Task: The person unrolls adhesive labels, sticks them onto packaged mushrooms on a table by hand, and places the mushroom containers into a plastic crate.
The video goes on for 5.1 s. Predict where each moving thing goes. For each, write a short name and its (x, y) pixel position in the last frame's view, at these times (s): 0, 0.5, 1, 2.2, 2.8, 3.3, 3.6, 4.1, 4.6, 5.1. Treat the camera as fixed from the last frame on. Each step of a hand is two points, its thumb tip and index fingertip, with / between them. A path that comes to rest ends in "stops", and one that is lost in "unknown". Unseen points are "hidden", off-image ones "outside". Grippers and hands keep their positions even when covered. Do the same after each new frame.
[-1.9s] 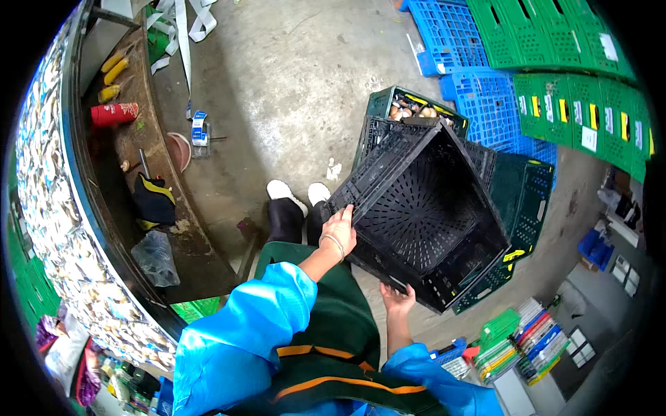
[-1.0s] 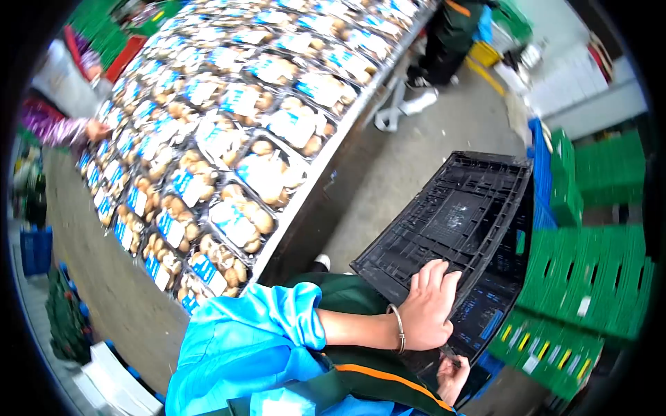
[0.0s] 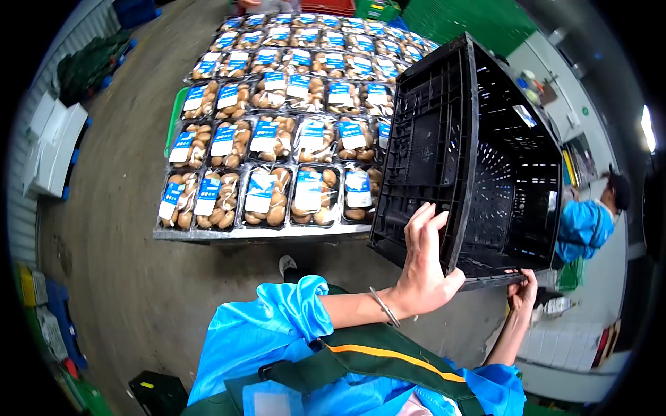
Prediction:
black plastic crate: (473, 172) (429, 159) (393, 148) (353, 126) (353, 126) (380, 146) (358, 157) (366, 147) (277, 128) (285, 114)
wrapped mushroom tray: (178, 201) (178, 201) (181, 204) (282, 246) (193, 223) (165, 199) (165, 199) (165, 199) (157, 213) (174, 204)
left hand: (453, 266)/(442, 214) (336, 227)/(324, 196) (158, 212)/(157, 218) (286, 179)/(282, 174) (181, 227)/(166, 191) (209, 261)/(210, 232) (151, 399)/(171, 389) (160, 218)/(158, 197) (128, 199)/(131, 196) (166, 193)/(174, 178)
right hand: (524, 268)/(522, 269) (497, 225)/(501, 229) (467, 141)/(467, 126) (355, 118)/(345, 107) (438, 165)/(430, 155) (493, 203)/(499, 187) (451, 189)/(447, 178) (393, 173)/(385, 159) (347, 178)/(360, 150) (352, 179)/(375, 149)

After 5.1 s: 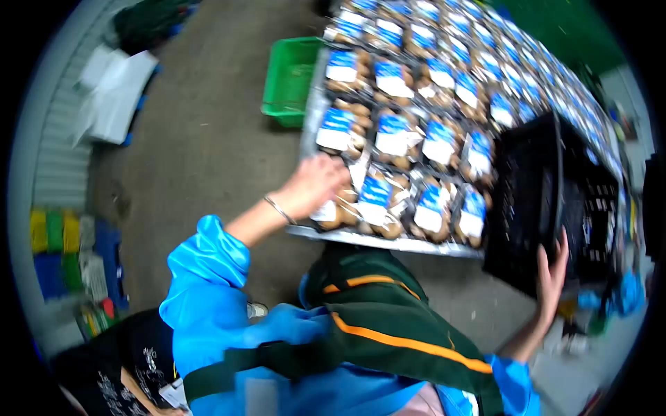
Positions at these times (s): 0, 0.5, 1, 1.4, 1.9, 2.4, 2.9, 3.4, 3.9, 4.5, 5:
black plastic crate: (552, 208) (534, 200) (597, 224) (575, 217) (597, 186) (120, 99) (136, 69) (159, 17) outside outside outside
left hand: (336, 197)/(351, 181) outside unknown
right hand: (544, 250)/(562, 228) (555, 199)/(554, 184) (597, 272)/(614, 280) (576, 283)/(579, 275) (603, 295)/(616, 282) (407, 190)/(507, 98) (342, 79)/(437, 41) (192, 34)/outside (144, 33)/(173, 8) (158, 5)/outside outside

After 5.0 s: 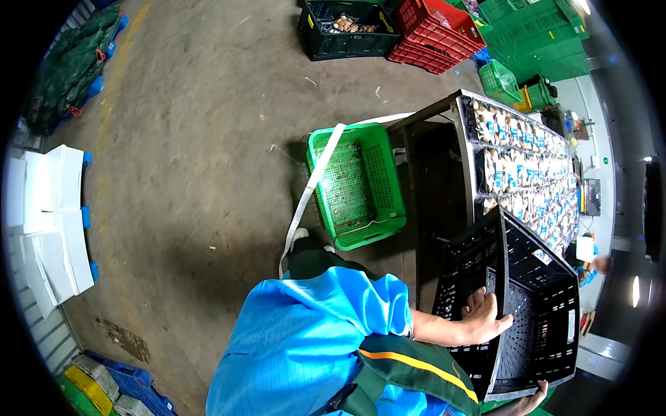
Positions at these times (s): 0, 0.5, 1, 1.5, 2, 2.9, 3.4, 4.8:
black plastic crate: (510, 309) (507, 303) (506, 296) (527, 270) (510, 205) (542, 115) (520, 151) (542, 165)
long white label strip: (317, 172) (317, 172) (317, 172) (317, 172) (317, 172) (317, 172) (317, 172) (347, 184)
left hand: (508, 321)/(488, 303) (499, 308)/(481, 294) (501, 307)/(487, 294) (528, 283)/(512, 264) (484, 101)/(450, 118) (522, 0)/(520, 17) (551, 88)/(549, 94) (392, 129)/(390, 133)
right hand: (536, 376)/(543, 366) (531, 376)/(540, 366) (539, 365)/(546, 355) (573, 329)/(578, 319) (591, 247)/(594, 237) (585, 99)/(590, 103) (564, 144)/(563, 154) (345, 175)/(337, 176)

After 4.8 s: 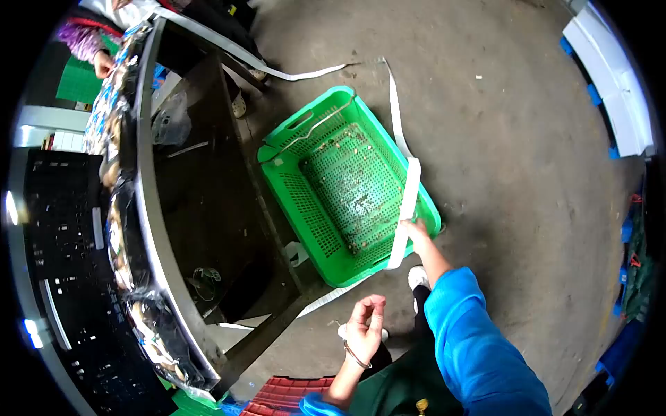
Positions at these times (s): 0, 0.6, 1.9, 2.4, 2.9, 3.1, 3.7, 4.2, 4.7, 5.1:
long white label strip: (408, 203) (429, 292) hidden hidden hidden hidden hidden (104, 411) (114, 387) (82, 352)
left hand: (382, 308)/(381, 300) (439, 377)/(439, 338) unknown
right hand: (400, 219)/(407, 218) (457, 386)/(452, 373) unknown

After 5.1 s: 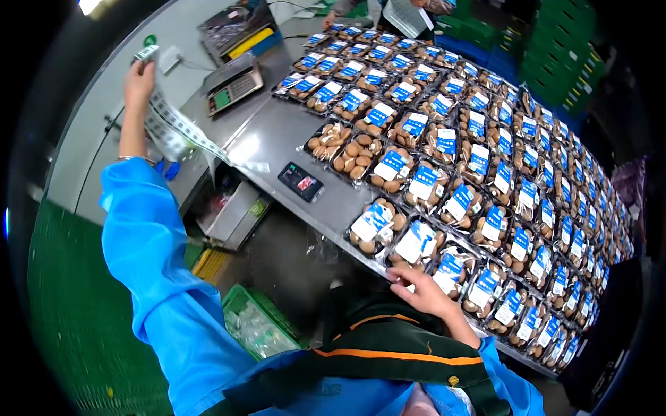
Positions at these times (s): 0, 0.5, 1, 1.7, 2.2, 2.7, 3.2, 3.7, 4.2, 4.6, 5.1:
long white label strip: (185, 127) (242, 88) (234, 110) (234, 110) (234, 110) hidden hidden hidden hidden hidden hidden
wrapped mushroom tray: (529, 322) (529, 322) (529, 322) (529, 322) (529, 322) (529, 322) (529, 322) (526, 320) (529, 326) (521, 326) (518, 337)
wrapped mushroom tray: (546, 335) (546, 335) (546, 335) (546, 335) (546, 335) (546, 335) (546, 335) (546, 335) (549, 339) (542, 341) (539, 353)
left hand: (155, 62)/(154, 64) (222, 55)/(216, 56) (310, 148)/(309, 150) (341, 220)/(350, 208) (392, 284)/(409, 264) (529, 360)/(546, 349) (535, 354)/(544, 352) (528, 355)/(534, 353) (534, 359)/(541, 356) (528, 359)/(534, 358) (527, 369)/(534, 367)
right hand: (399, 286)/(396, 271) (349, 222)/(355, 214) (354, 178)/(356, 187) (349, 267)/(350, 263) (480, 371)/(482, 365) (549, 368)/(554, 363) (566, 354)/(569, 348) (568, 311)/(568, 299) (569, 325)/(574, 313) (568, 319)/(573, 306) (560, 313)/(562, 309)

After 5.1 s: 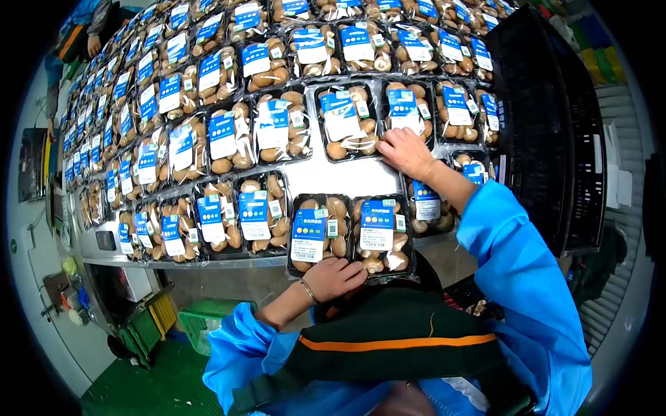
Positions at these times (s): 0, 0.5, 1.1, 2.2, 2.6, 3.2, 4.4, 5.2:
black plastic crate: (546, 125) (546, 125) (546, 125) (569, 156) (581, 163) (576, 141) (573, 144) (602, 183)
wrapped mushroom tray: (319, 233) (320, 229) (307, 190) (525, 71) (525, 71) (525, 71) (525, 71) hidden
wrapped mushroom tray: (381, 235) (382, 235) (381, 179) (559, 113) (559, 113) (559, 113) (559, 113) hidden
wrapped mushroom tray: (347, 120) (347, 118) (620, 125) (574, 147) (574, 147) (574, 147) (574, 147) hidden
wrapped mushroom tray: (408, 112) (408, 111) (632, 221) (607, 192) (607, 192) (607, 192) (607, 192) hidden
wrapped mushroom tray: (457, 110) (457, 110) (457, 110) (457, 110) (457, 110) (450, 109) (442, 105) (606, 93)
wrapped mushroom tray: (488, 116) (488, 116) (488, 116) (488, 116) (488, 116) (488, 116) (488, 118) (598, 140)
left hand: (352, 279)/(363, 272) (350, 280)/(359, 273) (319, 242)/(297, 236) (570, 74)/(575, 54) (577, 99)/(568, 95) (469, 144)/(459, 113) (473, 141)/(481, 140) (610, 147)/(612, 150)

